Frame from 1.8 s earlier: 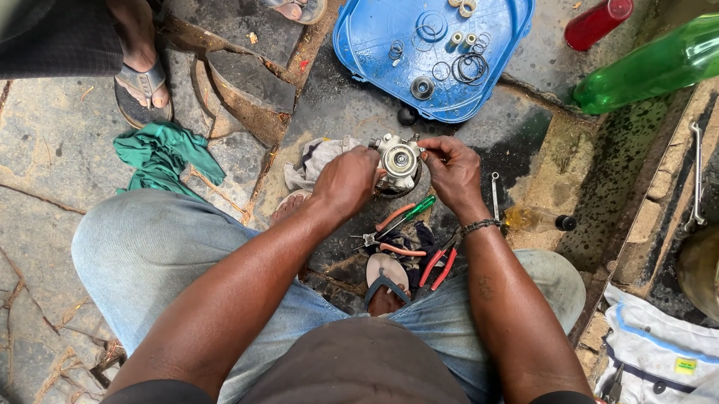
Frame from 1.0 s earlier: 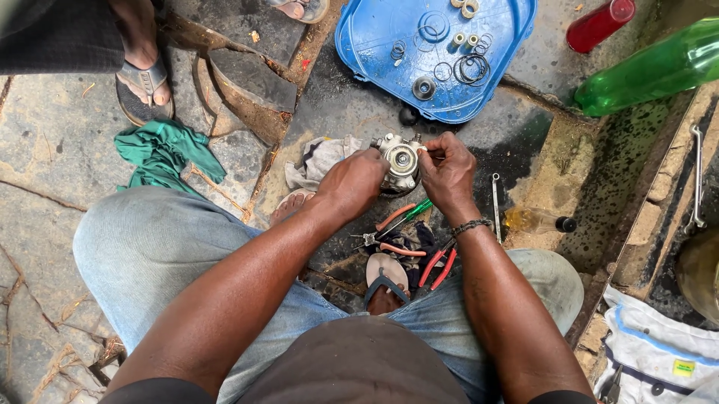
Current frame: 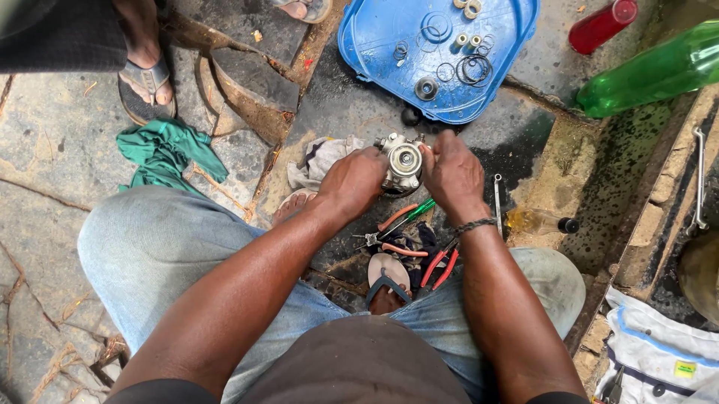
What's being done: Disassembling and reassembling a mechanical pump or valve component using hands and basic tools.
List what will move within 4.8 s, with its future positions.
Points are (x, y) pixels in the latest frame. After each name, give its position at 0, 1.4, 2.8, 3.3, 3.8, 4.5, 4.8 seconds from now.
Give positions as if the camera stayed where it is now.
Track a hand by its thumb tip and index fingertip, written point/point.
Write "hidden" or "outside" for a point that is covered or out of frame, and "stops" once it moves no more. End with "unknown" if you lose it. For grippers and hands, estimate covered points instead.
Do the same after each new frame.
right hand: (424, 148)/(439, 153) (413, 181)/(423, 182) (416, 177)/(425, 181) (420, 177)/(428, 181) (417, 182)/(427, 186) stops

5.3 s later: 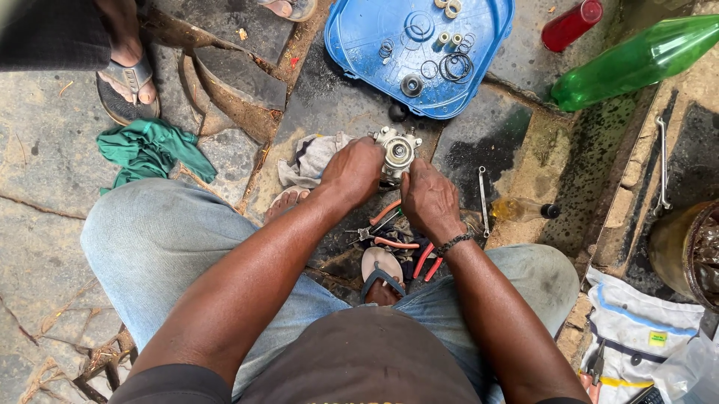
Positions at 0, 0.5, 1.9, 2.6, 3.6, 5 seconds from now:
left hand: (370, 164)/(374, 162) (374, 173)/(378, 172) (376, 174)/(383, 166) (371, 174)/(386, 167) (387, 182)/(390, 166) (382, 182)/(384, 163)
right hand: (405, 173)/(413, 177) (411, 168)/(415, 182) (417, 148)/(425, 151) (416, 148)/(422, 144) (387, 188)/(405, 135) (386, 195)/(421, 121)

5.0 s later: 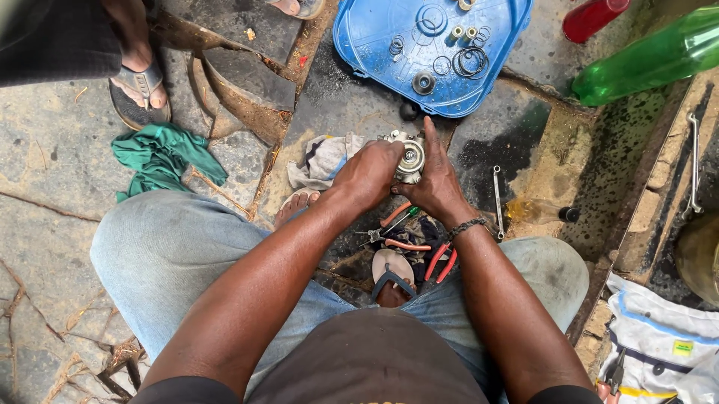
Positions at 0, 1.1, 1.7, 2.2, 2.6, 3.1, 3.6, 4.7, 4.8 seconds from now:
silver metal pump assembly: (409, 156) (407, 155) (409, 156) (415, 161) (410, 161) (424, 158) (421, 160) (426, 153) (427, 152)
silver combination wrench: (498, 201) (498, 201) (498, 201) (498, 201) (498, 201) (499, 194) (495, 174) (501, 114) (495, 104)
left hand: (389, 179)/(392, 160) (383, 162)/(388, 157) (385, 162)/(389, 156) (397, 172)/(397, 161) (406, 172)/(397, 163) (420, 172)/(417, 144) (422, 168)/(418, 145) (408, 170)/(419, 130) (406, 167)/(419, 130)
right hand: (394, 193)/(430, 116) (411, 174)/(422, 178) (425, 144)/(432, 146) (511, 203)/(501, 207) (503, 228)/(500, 228) (483, 231)/(497, 223) (495, 198)/(488, 200) (458, 137)/(463, 144) (462, 136)/(464, 145)

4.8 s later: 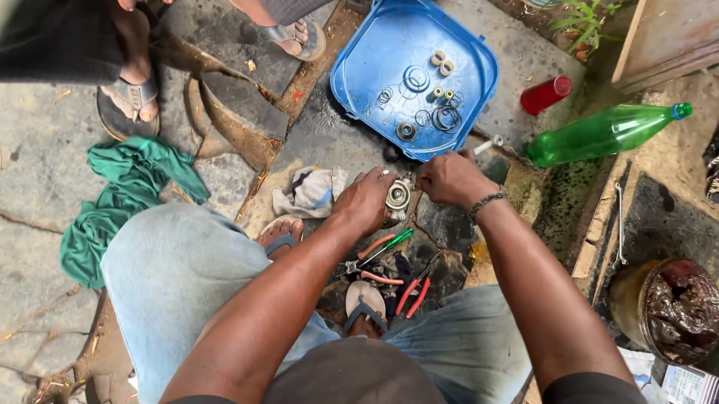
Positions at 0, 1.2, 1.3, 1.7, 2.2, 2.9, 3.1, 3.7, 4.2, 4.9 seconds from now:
silver combination wrench: (461, 160) (446, 226) (458, 191) (426, 234) (458, 178) (452, 215) (448, 227) (440, 228) (426, 234) (432, 231)

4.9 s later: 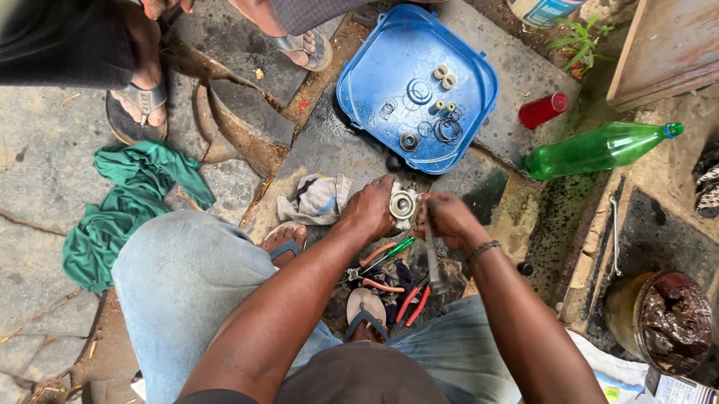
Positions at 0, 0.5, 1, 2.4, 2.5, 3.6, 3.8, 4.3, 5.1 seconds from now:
silver combination wrench: (431, 244) (453, 221) (468, 176) (442, 236) (431, 245) (448, 225) (451, 226) (436, 241) (440, 232)

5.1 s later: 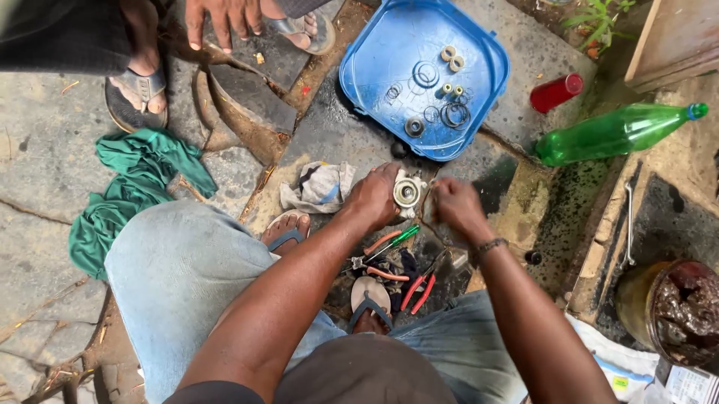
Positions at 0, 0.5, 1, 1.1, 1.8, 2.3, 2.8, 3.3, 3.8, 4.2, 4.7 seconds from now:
silver combination wrench: (444, 226) (441, 225) (470, 167) (465, 192) (450, 213) (471, 165) (437, 226) (451, 213) (468, 180) (430, 233) (469, 169)

